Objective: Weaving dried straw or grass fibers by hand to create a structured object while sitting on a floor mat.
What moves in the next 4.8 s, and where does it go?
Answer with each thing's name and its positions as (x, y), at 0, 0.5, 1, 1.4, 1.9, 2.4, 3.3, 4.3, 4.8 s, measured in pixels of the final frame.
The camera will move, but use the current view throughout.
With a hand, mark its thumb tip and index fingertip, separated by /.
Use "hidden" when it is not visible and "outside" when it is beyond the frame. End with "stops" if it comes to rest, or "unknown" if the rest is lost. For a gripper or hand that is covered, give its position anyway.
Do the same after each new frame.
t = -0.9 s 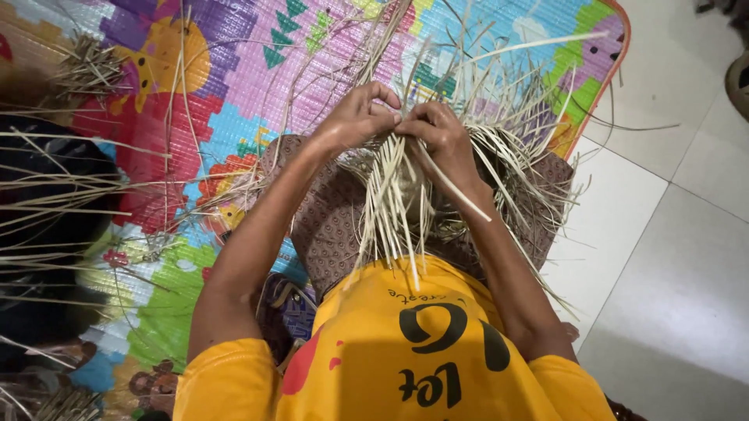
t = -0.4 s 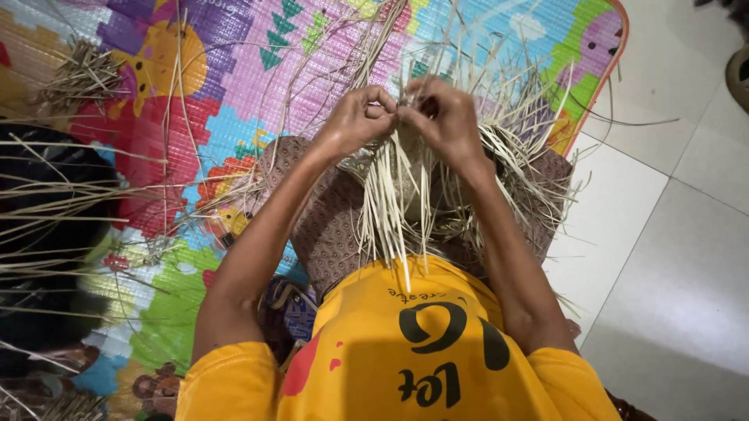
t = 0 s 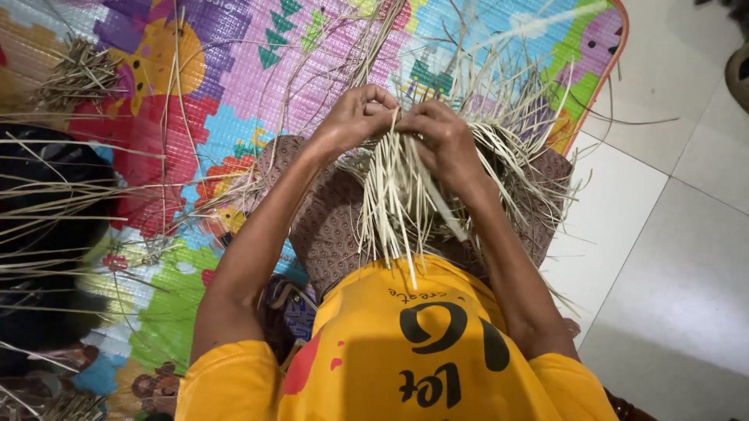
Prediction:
left hand: (391, 116)/(393, 106) (395, 119)/(398, 109) (396, 121)/(396, 112) (396, 119)/(394, 120) (400, 125)/(399, 122) (395, 118)/(391, 114) (397, 117)/(392, 123) stops
right hand: (409, 134)/(404, 128) (411, 128)/(409, 121) (411, 131)/(409, 123) (409, 126)/(408, 122) (400, 111)/(407, 103) (408, 118)/(409, 112) (406, 130)/(404, 119) (422, 115)/(426, 115) (417, 118)/(413, 123)

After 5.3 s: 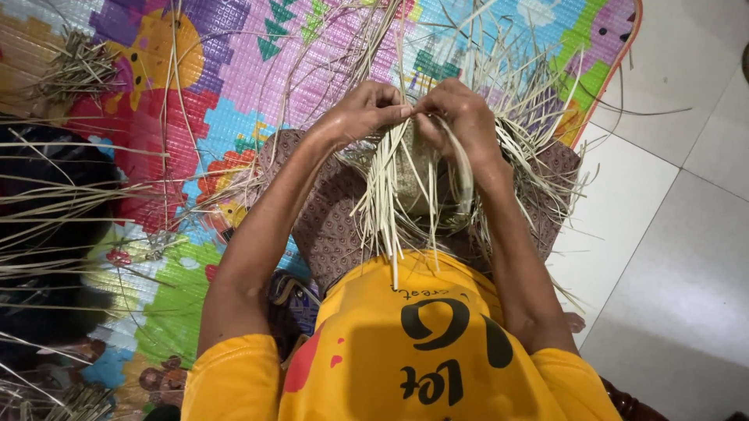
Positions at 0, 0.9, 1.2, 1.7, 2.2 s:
right hand: (415, 116)/(419, 114) (419, 115)/(419, 105) (418, 104)/(419, 102) (409, 100)/(410, 101) (410, 89)/(416, 91)

